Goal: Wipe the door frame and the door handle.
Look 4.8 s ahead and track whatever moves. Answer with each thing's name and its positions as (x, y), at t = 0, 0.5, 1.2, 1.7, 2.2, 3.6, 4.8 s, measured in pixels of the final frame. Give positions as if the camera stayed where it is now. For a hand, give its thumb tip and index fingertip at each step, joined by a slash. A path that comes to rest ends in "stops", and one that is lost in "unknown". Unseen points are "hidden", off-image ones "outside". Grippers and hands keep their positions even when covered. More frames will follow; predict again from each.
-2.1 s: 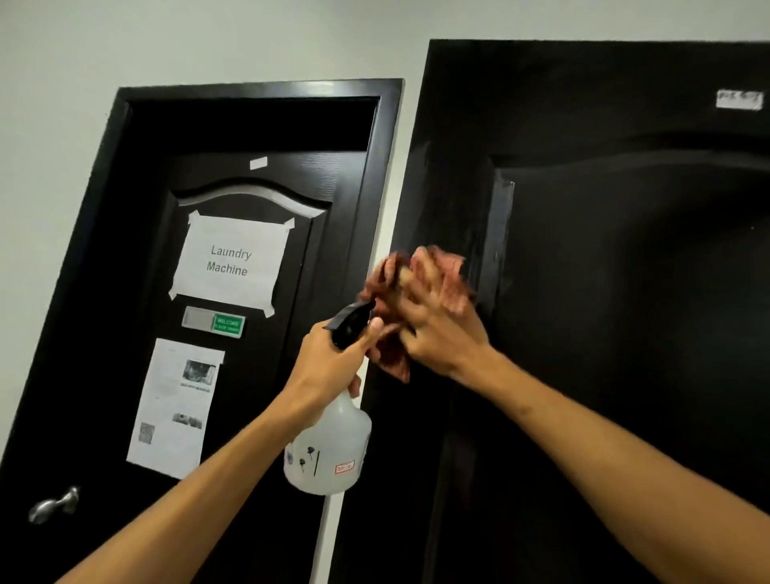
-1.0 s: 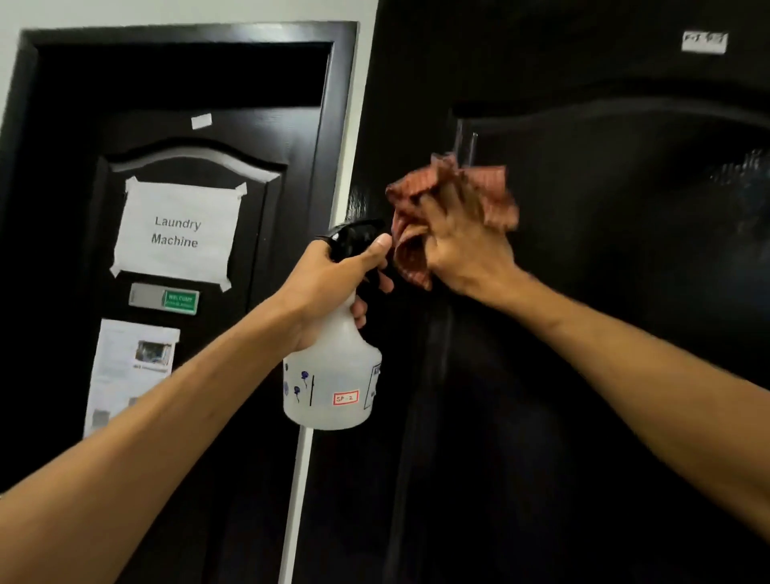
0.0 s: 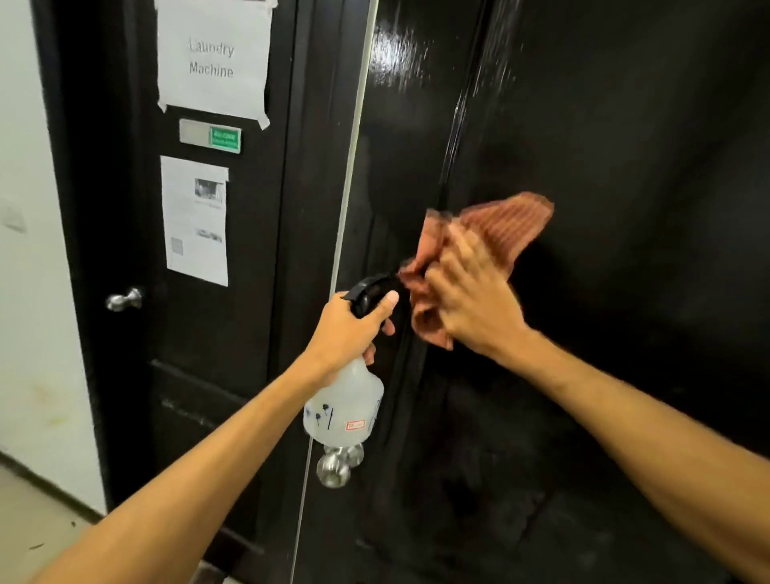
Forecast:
translucent spray bottle with black trigger: (346, 383) (306, 478) (249, 527) (316, 523) (347, 527) outside outside
red-orange checked cloth: (467, 255) (394, 357) (340, 429) (411, 419) (426, 355) (686, 507) outside
left hand: (394, 295)/(394, 288) (346, 384)/(344, 393) (290, 431)/(288, 439) (357, 433)/(352, 445) (383, 436)/(377, 449) (656, 508)/(642, 507) (672, 520)/(660, 526)
right hand: (444, 293)/(438, 265) (399, 374)/(378, 348) (346, 446)/(324, 414) (407, 440)/(387, 405) (431, 389)/(422, 348) (666, 529)/(675, 485) (741, 559)/(765, 515)

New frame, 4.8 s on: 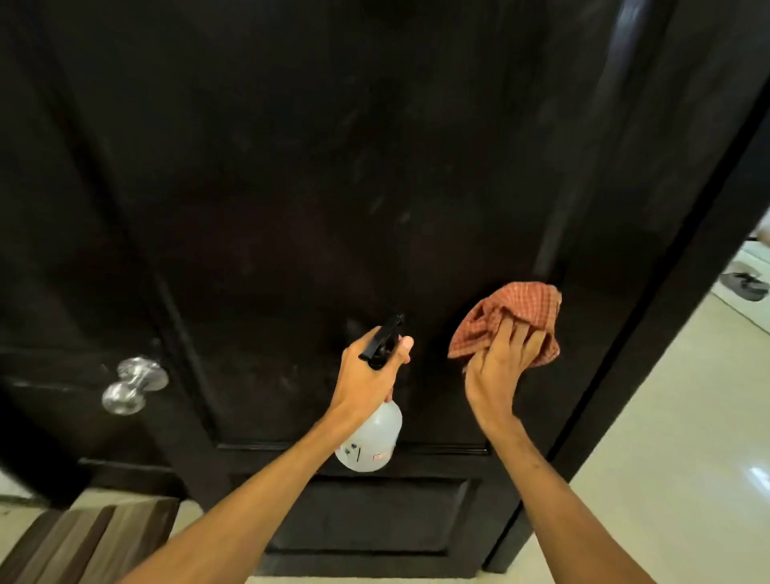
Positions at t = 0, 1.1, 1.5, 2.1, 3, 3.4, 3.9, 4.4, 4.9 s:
translucent spray bottle with black trigger: (374, 419) (85, 474) (48, 532) outside outside outside outside outside outside
red-orange checked cloth: (511, 320) (214, 322) (161, 382) (102, 403) (80, 379) (106, 445) (105, 401) (81, 466) (117, 395)
left hand: (408, 340)/(405, 348) (105, 383)/(113, 387) (70, 424)/(75, 435) (35, 444)/(30, 444) (28, 445)/(10, 446) (31, 452)/(25, 447) (20, 448)/(13, 445) (1, 456)/(19, 454) outside
right hand: (489, 351)/(506, 309) (211, 350)/(203, 327) (181, 382)/(148, 351) (137, 410)/(109, 377) (66, 410)/(69, 405) (130, 406)/(107, 411) (64, 431)/(55, 416) (80, 456)/(72, 440) (64, 435)/(77, 420)

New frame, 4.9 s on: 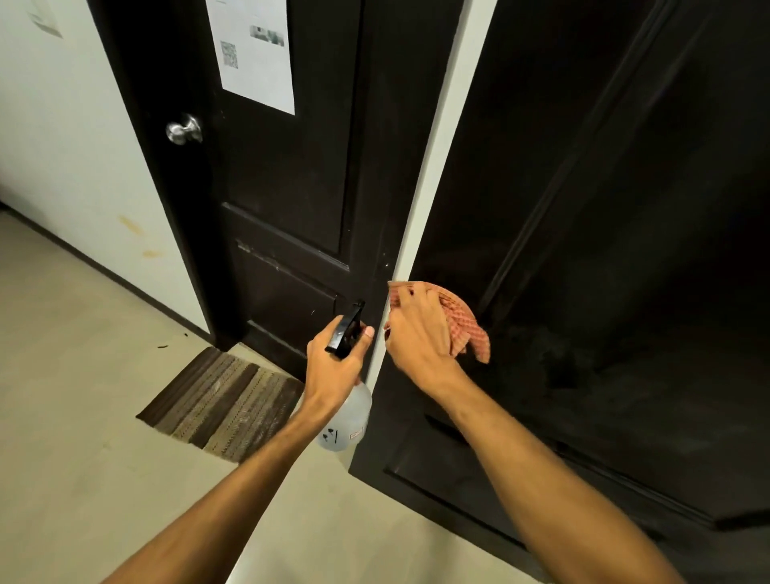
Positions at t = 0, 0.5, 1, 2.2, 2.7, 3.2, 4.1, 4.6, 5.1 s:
translucent spray bottle with black trigger: (349, 405) (347, 402) (355, 404) (349, 384) (360, 397) (355, 395) (367, 402) (359, 411) (333, 416)
red-orange checked cloth: (443, 317) (445, 315) (394, 341) (444, 338) (422, 355) (459, 330) (438, 345) (432, 315) (424, 340)
left hand: (371, 330)/(365, 324) (367, 327)/(360, 321) (379, 326)/(376, 323) (368, 313)/(366, 317) (388, 324)/(385, 323) (385, 322)/(382, 323) (394, 328)/(390, 324) (386, 335)/(384, 333) (368, 343)/(366, 344)
right hand: (397, 333)/(401, 321) (453, 322)/(463, 299) (413, 329)/(394, 320) (461, 332)/(458, 315) (445, 342)/(419, 319) (458, 317)/(465, 304) (457, 334)/(467, 313) (405, 326)/(424, 304) (393, 351)/(412, 334)

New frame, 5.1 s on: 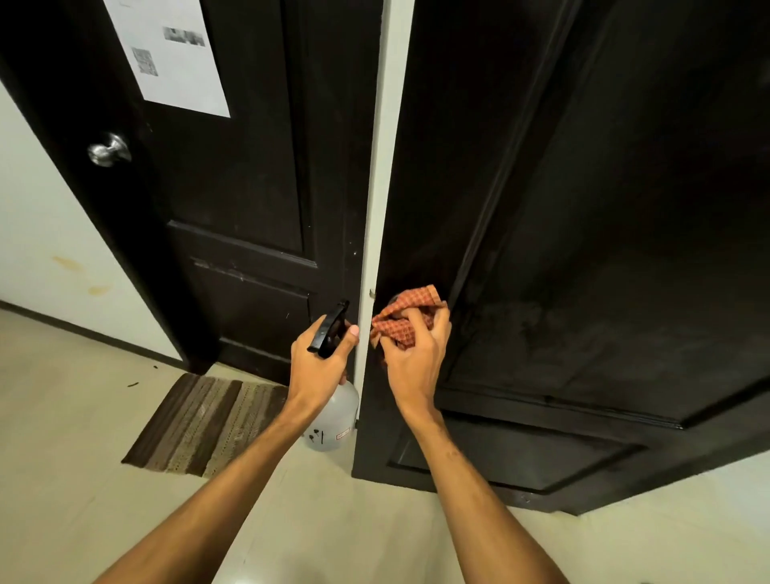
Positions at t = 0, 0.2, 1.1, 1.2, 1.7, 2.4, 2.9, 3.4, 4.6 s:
translucent spray bottle with black trigger: (333, 403) (323, 410) (295, 543) (291, 523) (391, 561) outside (554, 511) (554, 521) (556, 572)
red-orange checked cloth: (405, 315) (407, 345) outside outside outside hidden outside outside outside
dark panelled door with silver knob: (596, 241) (605, 259) (718, 544) (731, 578) outside outside stops
left hand: (354, 328)/(351, 330) (347, 335)/(343, 335) (371, 454)/(368, 441) (371, 446)/(371, 430) (490, 537)/(498, 535) outside (650, 562)/(649, 560) (644, 574)/(646, 573) outside
right hand: (378, 331)/(394, 312) (375, 361)/(394, 341) unknown

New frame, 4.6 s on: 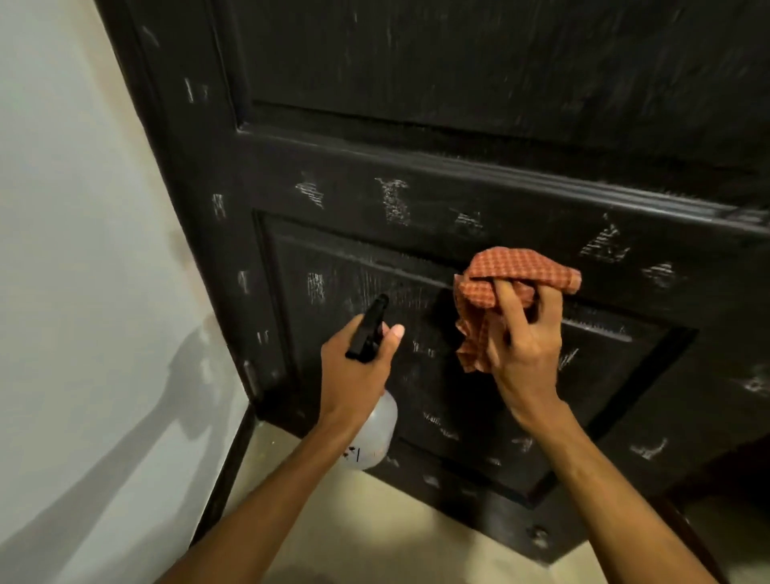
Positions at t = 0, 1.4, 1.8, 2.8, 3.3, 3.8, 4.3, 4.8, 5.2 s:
translucent spray bottle with black trigger: (369, 415) (222, 347) (189, 335) (362, 382) (490, 404) (535, 448) (522, 409) (448, 375) (380, 389)
red-orange checked cloth: (505, 295) (250, 203) (192, 194) (468, 253) (751, 272) (761, 301) outside (579, 233) (532, 211)
left hand: (397, 329)/(391, 340) (227, 262)/(227, 274) (186, 252)/(184, 257) (404, 285)/(397, 297) (566, 316)/(551, 327) (627, 352)/(604, 357) (599, 323)/(582, 337) (497, 291)/(487, 302) (415, 310)/(407, 325)
right hand: (502, 300)/(503, 274) (258, 240)/(252, 202) (218, 234)/(210, 199) (462, 300)/(456, 257) (679, 288)/(745, 247) (732, 342)/(753, 288) (736, 297)/outside (568, 255)/(578, 216) (505, 255)/(517, 208)

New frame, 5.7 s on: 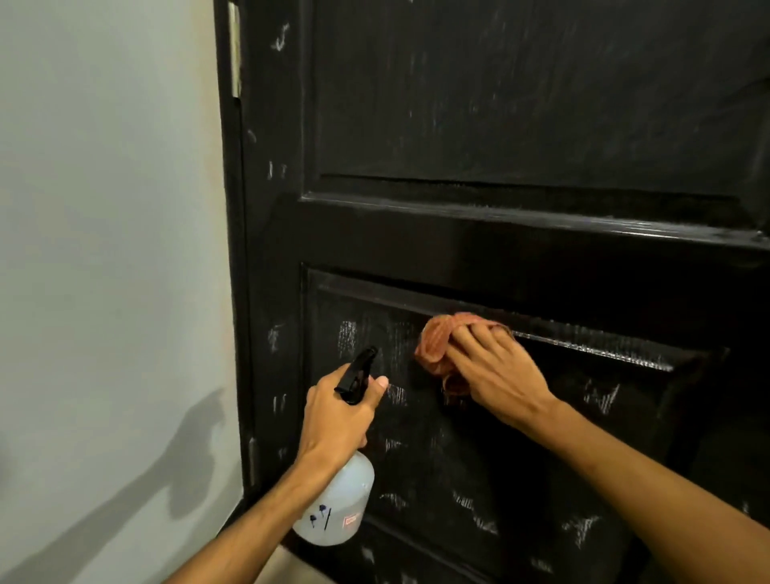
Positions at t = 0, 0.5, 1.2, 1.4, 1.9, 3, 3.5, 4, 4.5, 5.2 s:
translucent spray bottle with black trigger: (337, 479) (273, 514) (235, 463) (217, 461) (202, 492) (388, 550) (448, 555) (558, 555) (665, 541) (567, 514)
red-orange checked cloth: (455, 344) (393, 294) (271, 324) (266, 314) (284, 390) (483, 437) (623, 390) (588, 415) outside (694, 442)
left hand: (383, 376)/(375, 391) (312, 403)/(307, 412) (261, 378)/(255, 386) (243, 378)/(239, 384) (237, 404)/(232, 411) (441, 451)/(437, 460) (514, 470)/(505, 479) (626, 465)/(611, 465) (751, 440)/(734, 448) (632, 421)/(621, 434)
right hand: (473, 375)/(454, 335) (393, 340)/(371, 300) (278, 356)/(262, 327) (264, 339)/(258, 314) (300, 414)/(284, 390) (505, 478)/(479, 442) (610, 445)/(615, 393) (597, 486)/(572, 425) outside (674, 483)/(680, 417)

